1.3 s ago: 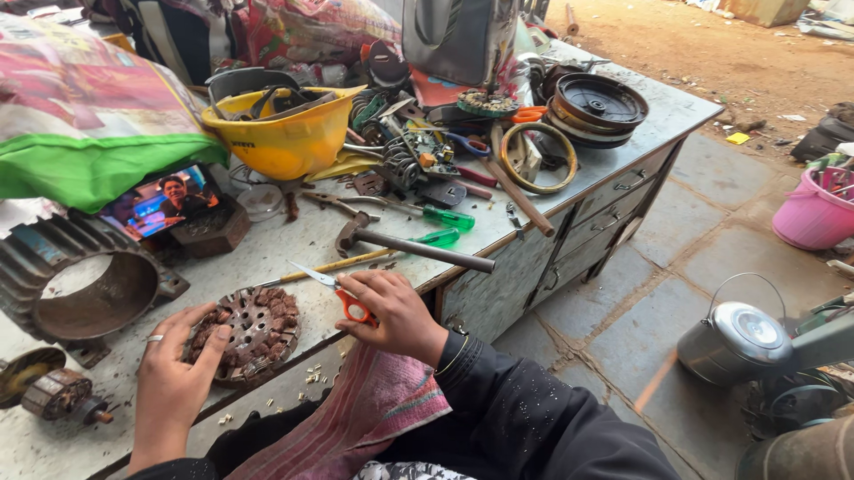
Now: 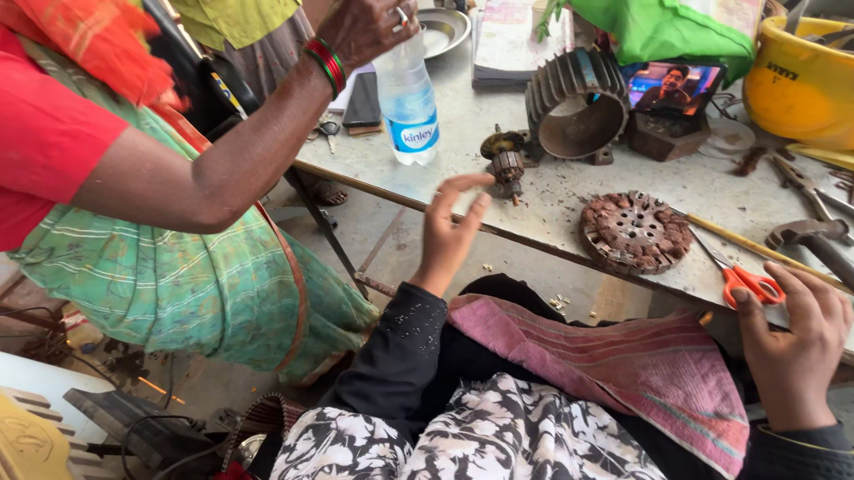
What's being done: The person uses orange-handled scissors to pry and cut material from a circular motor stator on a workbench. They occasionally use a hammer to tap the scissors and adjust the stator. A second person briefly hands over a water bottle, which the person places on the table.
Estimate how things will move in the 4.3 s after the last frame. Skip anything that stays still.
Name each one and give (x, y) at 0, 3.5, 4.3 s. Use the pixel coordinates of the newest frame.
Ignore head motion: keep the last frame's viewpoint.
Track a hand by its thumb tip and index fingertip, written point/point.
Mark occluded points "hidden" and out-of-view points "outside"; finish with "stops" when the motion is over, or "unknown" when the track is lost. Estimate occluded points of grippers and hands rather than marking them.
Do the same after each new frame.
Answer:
clear water bottle with blue label: (407, 91) (418, 87) (415, 55)
left hand: (485, 200)/(484, 183) (432, 60)/(372, 26) (444, 61)/(384, 44)
right hand: (743, 300)/(774, 284) (723, 296)/(753, 271) (791, 268)/(804, 255)

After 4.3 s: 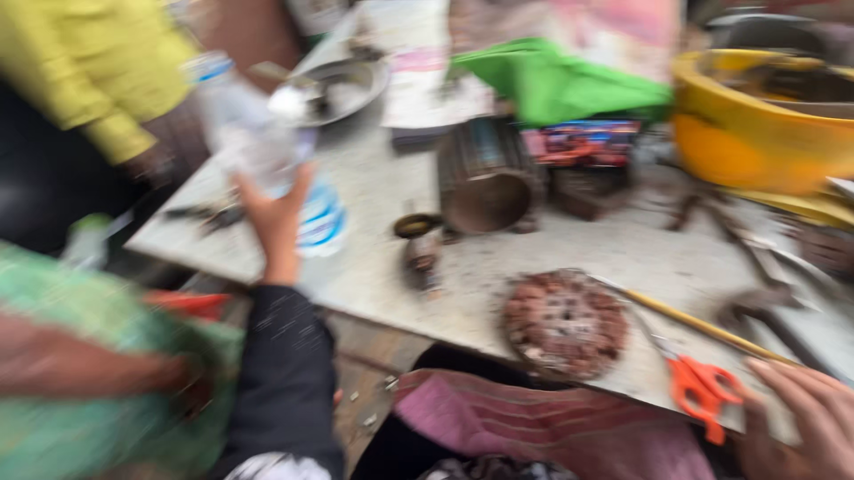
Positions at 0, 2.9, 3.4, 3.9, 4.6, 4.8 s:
orange-handled scissors: (682, 369) (682, 369) (682, 369) (682, 369) (691, 391) (704, 394)
clear water bottle with blue label: (271, 160) outside (115, 390) (111, 312) stops
left hand: (309, 162)/(237, 147) outside (150, 450)/(76, 372) outside outside outside

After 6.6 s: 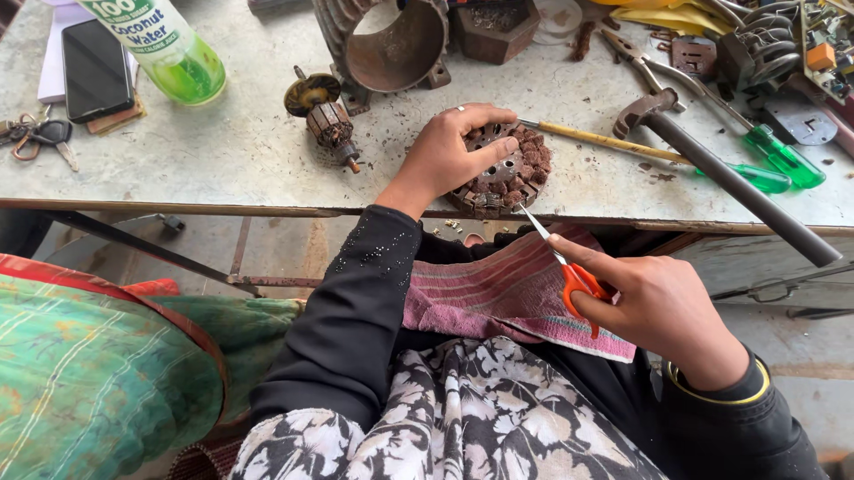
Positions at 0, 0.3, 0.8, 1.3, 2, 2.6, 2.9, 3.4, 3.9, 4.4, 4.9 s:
orange-handled scissors: (564, 264) (558, 267) (540, 273) (533, 279) (556, 267) (556, 278) (558, 269) (536, 264) (561, 271) (544, 261) (545, 260)
right hand: (569, 295)/(548, 228) (566, 296)/(547, 237) (557, 299)/(538, 243) (556, 304)/(535, 249) (571, 290)/(558, 234) (561, 299)/(548, 246) (566, 295)/(548, 240) (537, 290)/(532, 241) (560, 294)/(545, 238) (551, 289)/(538, 239) (550, 294)/(540, 243)

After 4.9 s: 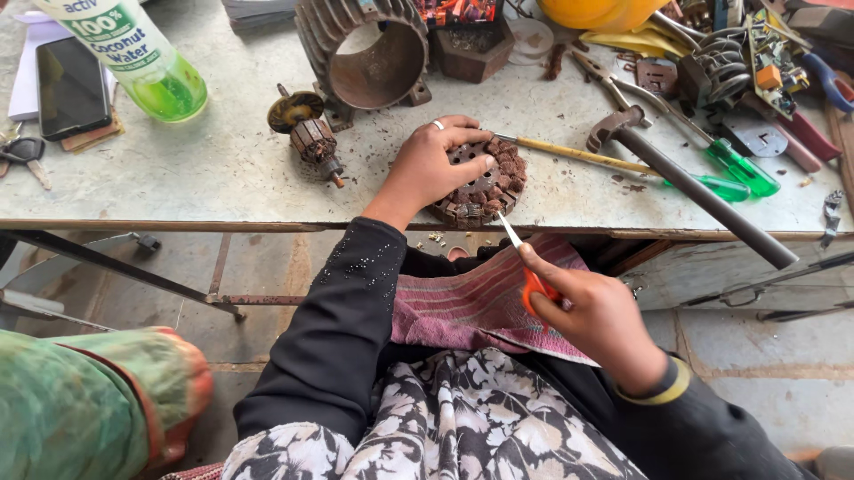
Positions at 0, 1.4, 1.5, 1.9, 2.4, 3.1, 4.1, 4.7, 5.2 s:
orange-handled scissors: (527, 263) (534, 271) (533, 268) (522, 269) (523, 268) (535, 281) (518, 275) (534, 293) (544, 288)
round motor stator with copper windings: (476, 180) (473, 187) (473, 186) (474, 184) (472, 185) (466, 184) (456, 191) stops
left hand: (489, 164)/(486, 137) (484, 173)/(485, 145) (484, 172)/(484, 144) (484, 169)/(483, 142) (483, 168)/(481, 141) (483, 166)/(482, 140) (471, 174)/(471, 146) (469, 175)/(471, 146) (468, 171)/(466, 139)
right hand: (533, 299)/(522, 249) (537, 295)/(523, 250) (538, 290)/(519, 248) (524, 296)/(515, 249) (523, 294)/(519, 249) (536, 307)/(526, 255) (518, 300)/(513, 259) (541, 323)/(530, 274) (551, 320)/(538, 271)

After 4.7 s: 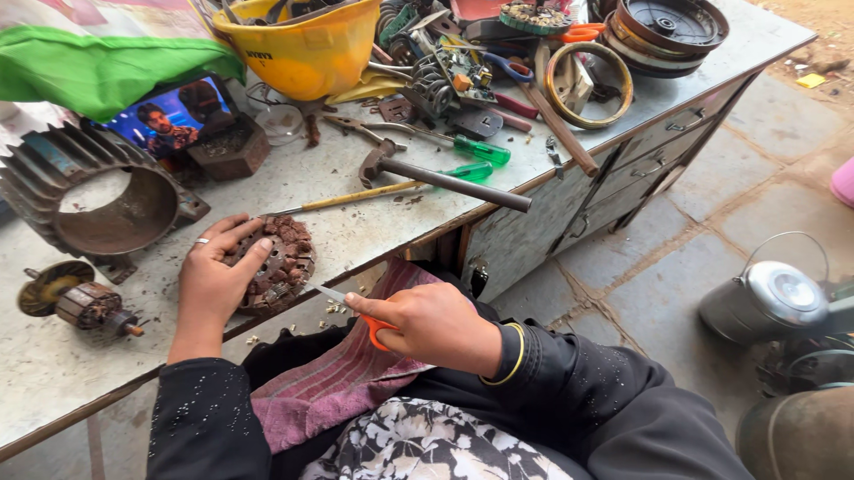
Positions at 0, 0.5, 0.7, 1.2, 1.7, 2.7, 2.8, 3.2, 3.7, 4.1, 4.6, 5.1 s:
orange-handled scissors: (360, 312) (368, 304) (368, 304) (369, 305) (369, 308) (368, 312) (368, 314) (366, 308) (361, 303) (362, 303) (348, 276) (341, 295)
left hand: (267, 244)/(258, 220) (264, 241)/(251, 216) (262, 240)/(244, 212) (259, 237)/(240, 213) (260, 238)/(243, 214) (260, 239)/(243, 216) (260, 238)/(241, 213) (265, 235)/(246, 210) (267, 237)/(249, 212) (273, 221)/(247, 201) (277, 210)/(267, 205) (281, 210)/(268, 204)
right hand: (380, 333)/(349, 299) (389, 326)/(355, 293) (389, 328)/(354, 294) (391, 327)/(355, 293) (388, 328)/(354, 295) (385, 332)/(353, 298) (387, 334)/(352, 298) (382, 329)/(347, 295) (377, 321)/(343, 289) (375, 319)/(340, 286) (367, 291)/(331, 269) (352, 315)/(322, 280)

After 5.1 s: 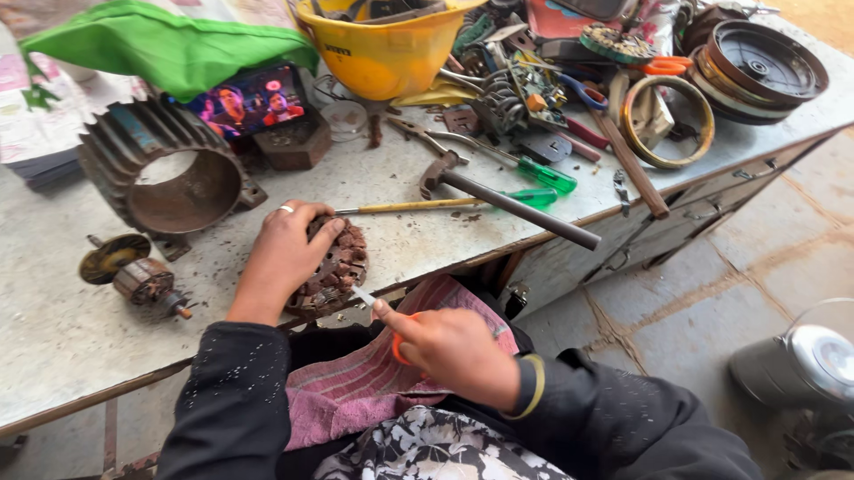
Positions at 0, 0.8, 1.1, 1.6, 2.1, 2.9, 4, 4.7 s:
orange-handled scissors: (392, 323) (392, 337) (380, 339) (379, 328) (392, 337) (426, 330) (419, 330) (450, 264)
right hand: (400, 344)/(376, 305) (399, 356)/(376, 314) (393, 355)/(366, 314) (388, 349)/(367, 307) (408, 360)/(380, 317) (445, 361)/(424, 303) (443, 364)/(422, 290) (449, 306)/(454, 292)

